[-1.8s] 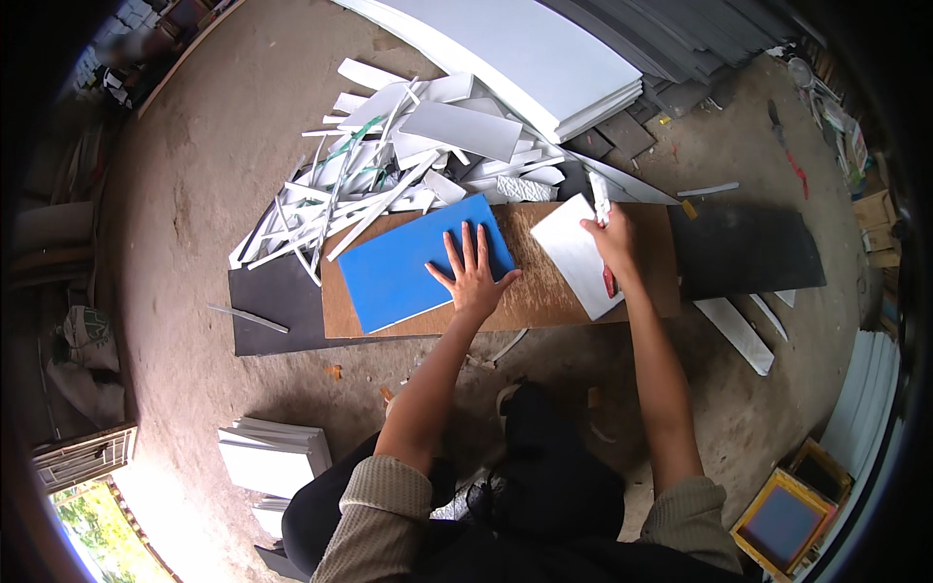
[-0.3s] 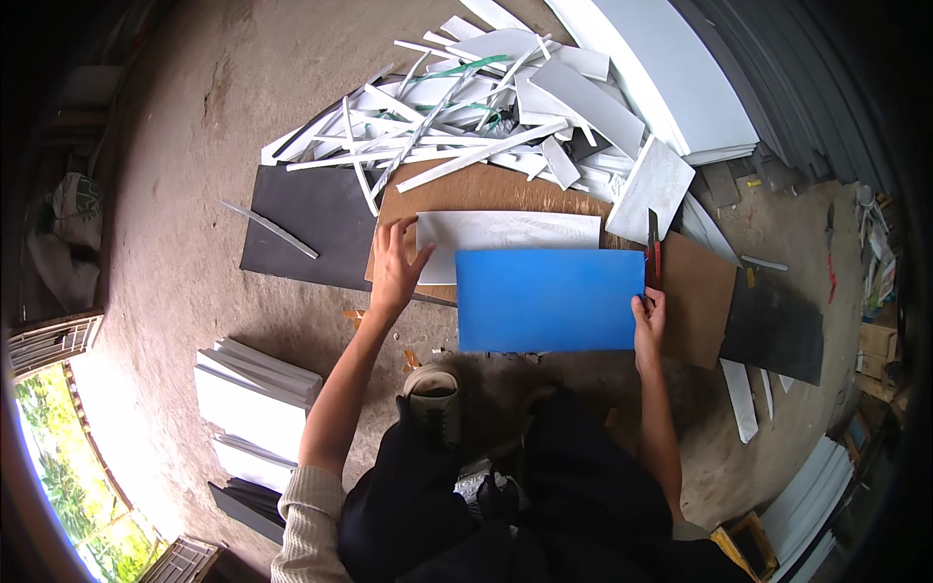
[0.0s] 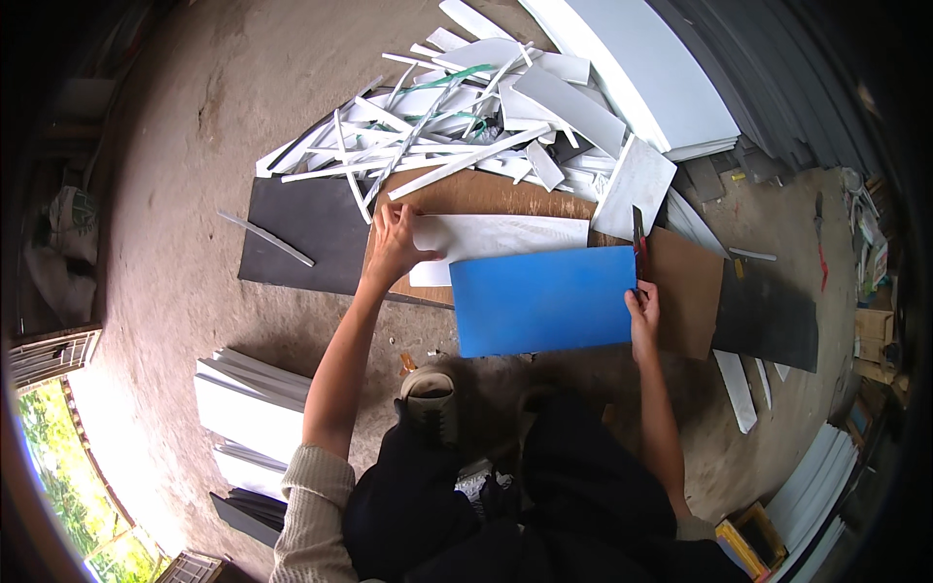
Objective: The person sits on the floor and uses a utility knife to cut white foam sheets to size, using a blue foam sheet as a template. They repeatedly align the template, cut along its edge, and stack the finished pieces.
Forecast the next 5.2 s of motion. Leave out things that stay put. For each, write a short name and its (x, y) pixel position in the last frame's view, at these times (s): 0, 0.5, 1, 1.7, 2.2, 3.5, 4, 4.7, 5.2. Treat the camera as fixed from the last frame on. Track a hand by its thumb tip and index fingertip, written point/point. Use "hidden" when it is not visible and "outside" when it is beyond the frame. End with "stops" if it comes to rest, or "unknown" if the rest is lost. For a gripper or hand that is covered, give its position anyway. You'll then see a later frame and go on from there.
blue foam template sheet: (544, 300) (558, 310) (541, 306) (488, 298) (485, 284) (463, 296) (447, 249) stops
long white foam sheet: (499, 240) (502, 240) (469, 233) (477, 242) (480, 235) hidden hidden hidden hidden
red utility knife: (640, 248) (640, 248) (640, 248) (640, 248) (640, 248) (640, 248) (640, 248) (642, 251) (617, 248)
left hand: (436, 251)/(419, 211) (418, 262)/(405, 269) (401, 233)/(391, 230) (408, 317)/(391, 286) (406, 299)/(391, 274) (441, 289)/(414, 267) (429, 244)/(394, 231) (436, 252)/(374, 219) (465, 274)/(436, 192)
right hand: (629, 293)/(633, 284) (648, 302)/(649, 295) (635, 284)/(634, 279) (580, 273)/(583, 264) (573, 265)/(580, 256) (554, 301)/(546, 291) (510, 253)/(509, 242) (615, 256)/(632, 242) (606, 260)/(616, 243)

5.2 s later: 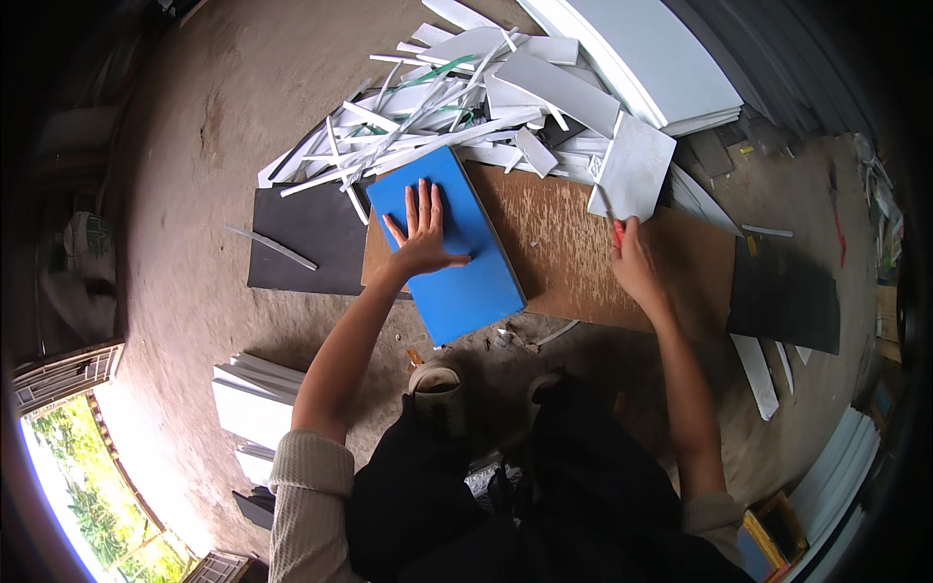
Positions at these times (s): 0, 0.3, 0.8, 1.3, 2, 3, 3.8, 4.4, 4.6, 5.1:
blue foam template sheet: (445, 245) (445, 245) (445, 245) (445, 245) (445, 245) (445, 245) (445, 245) (445, 245) (446, 247) (381, 280)
red utility knife: (617, 230) (485, 179) (474, 174) (475, 172) (525, 280) (487, 202) (543, 325) (527, 241) (519, 244) (604, 237)
right hand: (611, 243)/(621, 226) (488, 188)/(495, 174) (477, 180)/(484, 169) (475, 176)/(483, 168) (502, 234)/(509, 223) (467, 174)/(475, 166) (547, 334)/(553, 322) (505, 226)/(516, 228) (503, 224)/(517, 222) (576, 215)/(591, 210)

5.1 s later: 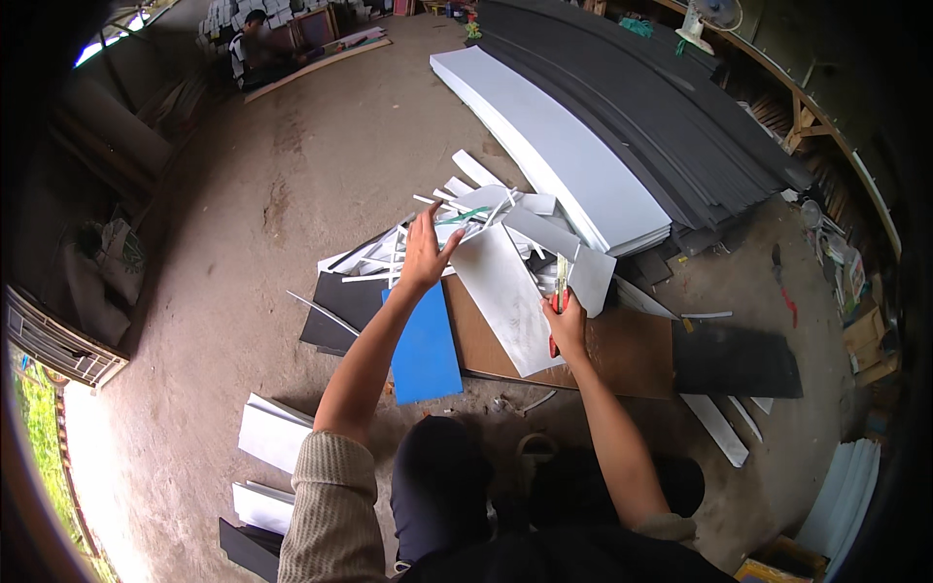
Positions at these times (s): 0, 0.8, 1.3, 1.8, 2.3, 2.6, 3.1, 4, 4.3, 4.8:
long white foam sheet: (503, 296) (508, 344) (505, 346) (504, 344) (502, 347) (503, 350) (506, 355) (506, 355) (510, 356) (513, 349)
red utility knife: (558, 312) (579, 378) (567, 366) (560, 358) (554, 357) (554, 360) (559, 382) (540, 383) (539, 388) (523, 386)
left hand: (464, 239)/(438, 210) (517, 304)/(522, 282) (522, 297)/(524, 281) (515, 296)/(515, 276) (514, 297)/(516, 280) (513, 306)/(517, 283) (514, 313)/(520, 288) (537, 317)/(527, 303) stops
right hand: (542, 303)/(551, 300) (551, 325)/(562, 323) (543, 322)/(551, 322) (537, 323)/(545, 322) (534, 321)/(541, 319) (536, 324)/(541, 322) (536, 335)/(542, 343) (523, 352)/(527, 354) (523, 359)/(529, 365) (515, 379)/(522, 379)

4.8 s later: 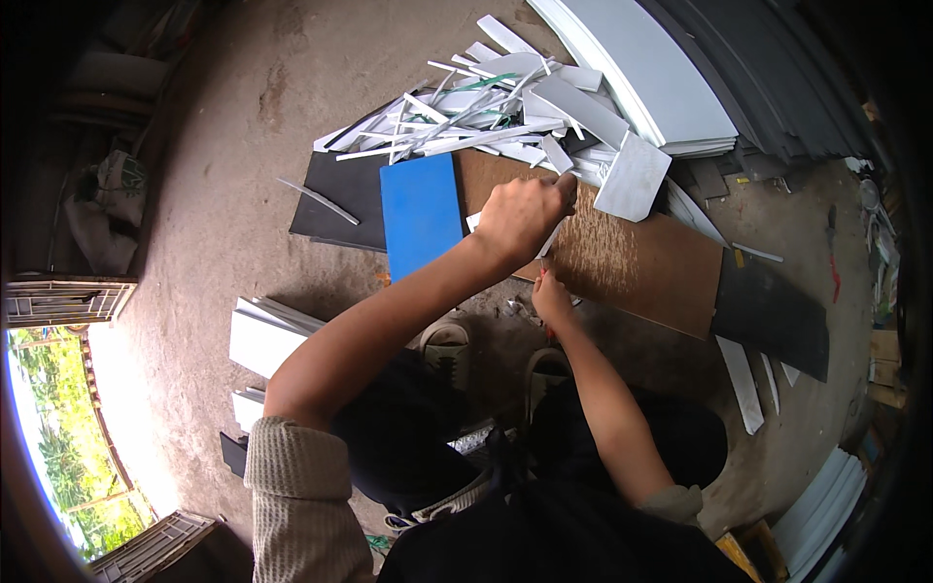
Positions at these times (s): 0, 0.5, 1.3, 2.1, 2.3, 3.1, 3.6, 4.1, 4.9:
long white foam sheet: (532, 248) (528, 259) (464, 192) (453, 128) (500, 93) (264, 229) (265, 419) (271, 431) (246, 410)
red utility knife: (545, 287) (545, 309) (576, 254) (575, 261) stops
thin white foam strip: hidden (552, 257) hidden (431, 222) stops
left hand: (569, 211)/(558, 191) (567, 193)/(563, 172) (386, 174)/(362, 175) (395, 167)/(380, 141) (441, 165)/(418, 117) (308, 297)/(279, 285) (299, 445)/(291, 448) (310, 437)/(299, 453) (382, 303)/(370, 280)
right hand: (537, 277)/(545, 276) (539, 301)/(550, 300) (570, 240)/(583, 223) (508, 144)/(507, 141) (531, 157)/(562, 104) (321, 250)/(310, 203) (296, 417)/(294, 398) (314, 419)/(297, 407) (440, 245)/(431, 248)

